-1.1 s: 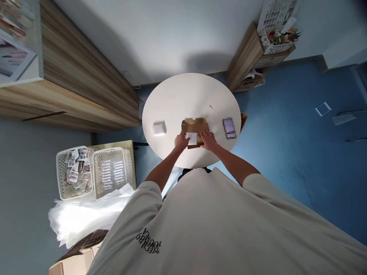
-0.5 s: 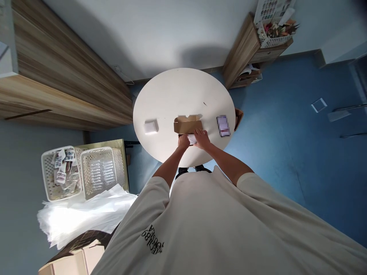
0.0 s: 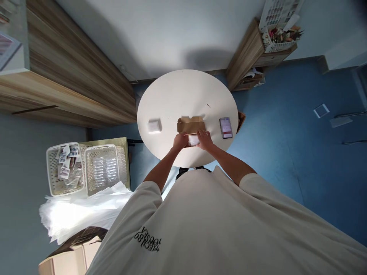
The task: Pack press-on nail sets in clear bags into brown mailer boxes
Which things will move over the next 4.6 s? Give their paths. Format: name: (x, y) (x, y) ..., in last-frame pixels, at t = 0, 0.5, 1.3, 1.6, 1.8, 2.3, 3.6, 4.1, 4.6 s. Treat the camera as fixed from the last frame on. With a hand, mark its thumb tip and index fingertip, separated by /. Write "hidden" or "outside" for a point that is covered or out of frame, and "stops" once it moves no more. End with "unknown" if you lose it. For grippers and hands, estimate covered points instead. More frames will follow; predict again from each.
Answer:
press-on nail set in clear bag: (154, 125) (153, 125) (170, 123) (189, 139) (191, 140) (194, 140) (189, 139) (189, 139) hidden
left hand: (185, 137)/(188, 135) (152, 131)/(148, 130) (167, 128)/(168, 125) (183, 138)/(186, 134) (188, 141)/(190, 137) (188, 143)/(191, 138) (173, 122)/(182, 128) (175, 121)/(181, 126) (182, 136)/(182, 136)
right hand: (197, 145)/(196, 132) (197, 145)/(197, 132) (197, 145)/(197, 132) (197, 145)/(197, 132) (197, 145)/(197, 132) (197, 146)/(196, 132) (207, 119)/(200, 125) (205, 120)/(198, 124) (200, 133)/(198, 134)

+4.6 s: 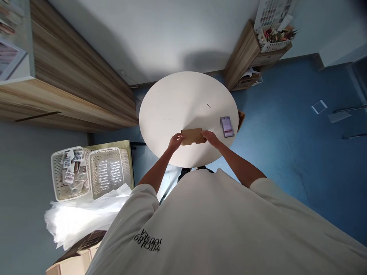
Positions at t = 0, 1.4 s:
left hand: (184, 136)/(184, 136) (185, 147)/(186, 138)
right hand: (201, 132)/(200, 134) (202, 144)/(200, 136)

